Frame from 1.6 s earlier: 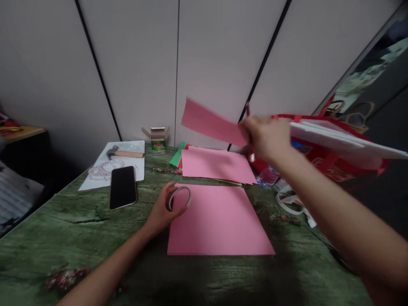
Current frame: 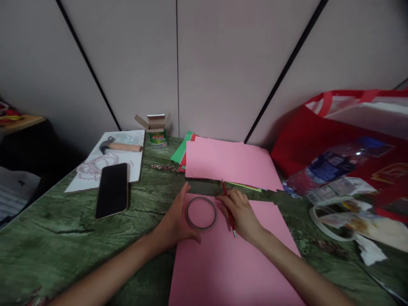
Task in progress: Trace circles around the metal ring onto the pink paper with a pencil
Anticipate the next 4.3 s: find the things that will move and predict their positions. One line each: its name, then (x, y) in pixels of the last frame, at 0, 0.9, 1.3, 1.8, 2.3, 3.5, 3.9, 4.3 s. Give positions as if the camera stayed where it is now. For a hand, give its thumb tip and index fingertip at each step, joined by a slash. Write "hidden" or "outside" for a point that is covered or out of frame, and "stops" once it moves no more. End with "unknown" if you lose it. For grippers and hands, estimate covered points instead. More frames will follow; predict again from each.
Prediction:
red pencil: (229, 208) (222, 211) (224, 206) (194, 178) (182, 189) (203, 174) (223, 179) (246, 204)
left hand: (201, 242)/(186, 183) (199, 230)/(208, 205) (202, 221)/(216, 210) (202, 225)/(215, 211) (201, 226)/(215, 214) (202, 226)/(213, 213) (205, 221)/(213, 214) (206, 222)/(211, 220)
right hand: (220, 205)/(216, 200) (214, 206)/(209, 200) (219, 201)/(211, 195) (186, 181)/(186, 191) (177, 193)/(181, 202) (195, 177)/(197, 187) (213, 181)/(213, 190) (234, 201)/(228, 201)

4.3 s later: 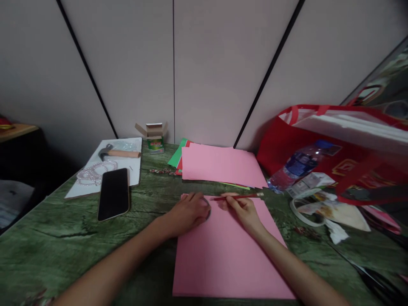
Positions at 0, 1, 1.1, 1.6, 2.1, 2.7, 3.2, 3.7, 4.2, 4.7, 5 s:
metal ring: (198, 209) (197, 209) (197, 210) (198, 210) (198, 210) (199, 210) (199, 208) (199, 208) (200, 208) (206, 206) (219, 211)
red pencil: (237, 197) (239, 226) (237, 235) (226, 262) (198, 255) (195, 251) (219, 262) (231, 246) (286, 231) (270, 232) (261, 234)
left hand: (204, 216)/(208, 215) (202, 219)/(207, 213) (202, 219)/(207, 212) (199, 217)/(207, 214) (193, 211)/(208, 211) (195, 213)/(208, 211) (193, 212)/(208, 211) (193, 212)/(210, 211) (194, 220)/(193, 222) (204, 219)/(203, 222) (218, 225)/(221, 226)
right hand: (227, 195)/(222, 197) (223, 220)/(221, 220) (223, 227)/(221, 228) (215, 250)/(208, 245) (192, 244)/(189, 239) (192, 241)/(190, 241) (212, 253)/(208, 252) (224, 239)/(218, 236) (275, 230)/(267, 217) (264, 234)/(258, 219) (255, 234)/(249, 219)

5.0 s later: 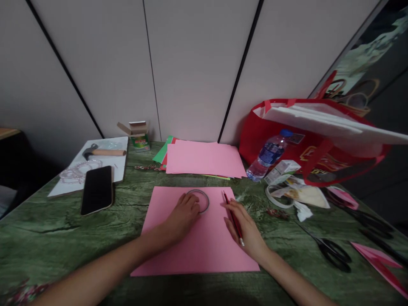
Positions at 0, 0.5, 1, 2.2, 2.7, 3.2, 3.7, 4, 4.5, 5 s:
red pencil: (233, 218) (218, 207) (217, 206) (182, 174) (179, 176) (177, 181) (186, 172) (196, 169) (216, 175) (222, 184)
left hand: (197, 214)/(199, 214) (193, 219)/(196, 217) (194, 216)/(197, 212) (201, 214)/(208, 202) (203, 213)/(209, 204) (200, 214)/(209, 205) (204, 212)/(208, 202) (205, 212)/(207, 202) (206, 213)/(205, 206) (192, 205)/(202, 207)
right hand: (228, 219)/(223, 206) (211, 209)/(207, 198) (212, 206)/(206, 196) (179, 177)/(180, 185) (177, 181)/(179, 187) (175, 185)/(177, 190) (183, 175)/(185, 179) (192, 171)/(193, 176) (211, 175)/(210, 182) (216, 183)/(214, 184)

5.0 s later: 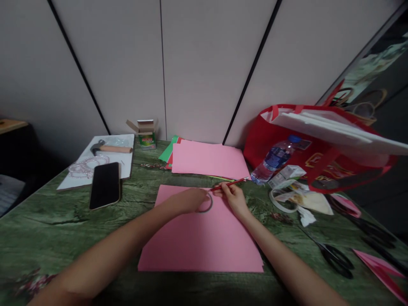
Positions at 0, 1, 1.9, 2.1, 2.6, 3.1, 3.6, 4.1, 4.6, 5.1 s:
metal ring: (201, 201) (202, 202) (202, 202) (202, 202) (202, 200) (207, 196) (213, 192) (229, 199) stops
red pencil: (228, 184) (227, 228) (189, 228) (192, 234) (214, 244) (244, 221) (247, 215) (255, 215) (249, 178) (244, 177)
right hand: (222, 183)/(220, 185) (216, 222)/(210, 223) (193, 222)/(185, 216) (195, 227)/(187, 222) (214, 236)/(205, 231) (239, 220)/(229, 208) (243, 212)/(238, 203) (252, 213)/(245, 203) (247, 177)/(242, 178) (238, 177)/(235, 180)

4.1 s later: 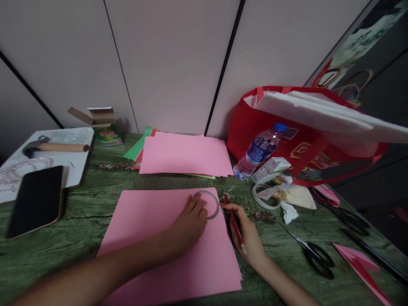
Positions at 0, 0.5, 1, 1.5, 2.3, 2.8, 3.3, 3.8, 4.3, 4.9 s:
red pencil: (235, 222) (228, 179) (222, 178) (197, 177) (191, 176) (212, 172) (239, 187) (245, 203) (246, 211) (238, 258)
left hand: (201, 220)/(206, 218) (203, 225)/(205, 223) (206, 228)/(208, 224) (224, 245)/(224, 215) (224, 247)/(224, 214) (223, 246)/(222, 212) (220, 241)/(222, 214) (203, 214)/(215, 210) (194, 215)/(209, 209) (196, 214)/(213, 211)
right hand: (231, 219)/(224, 208) (225, 179)/(221, 179) (216, 179)/(213, 182) (192, 182)/(195, 188) (188, 183)/(191, 187) (206, 175)/(209, 181) (230, 189)/(229, 193) (239, 203)/(234, 200) (237, 209)/(232, 205) (224, 253)/(217, 245)

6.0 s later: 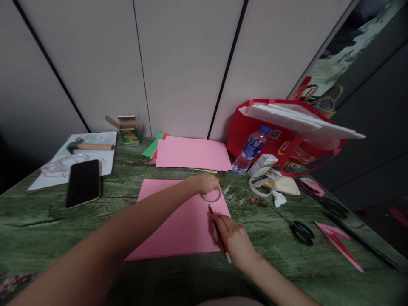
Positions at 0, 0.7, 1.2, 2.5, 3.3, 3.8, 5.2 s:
metal ring: (211, 192) (210, 191) (211, 192) (211, 214) stops
red pencil: (219, 234) (229, 223) (238, 235) (244, 199) (233, 189) (235, 187) (216, 181)
left hand: (203, 194)/(215, 193) (203, 194)/(216, 194) (207, 203)/(206, 202) (209, 232)/(210, 218) (211, 230)/(209, 217) (215, 249)/(222, 224) (216, 249)/(223, 229)
right hand: (216, 225)/(209, 219) (227, 218)/(220, 212) (222, 258)/(221, 232) (239, 192)/(225, 190) (227, 187)/(223, 190) (225, 187)/(222, 192) (210, 185)/(212, 186)

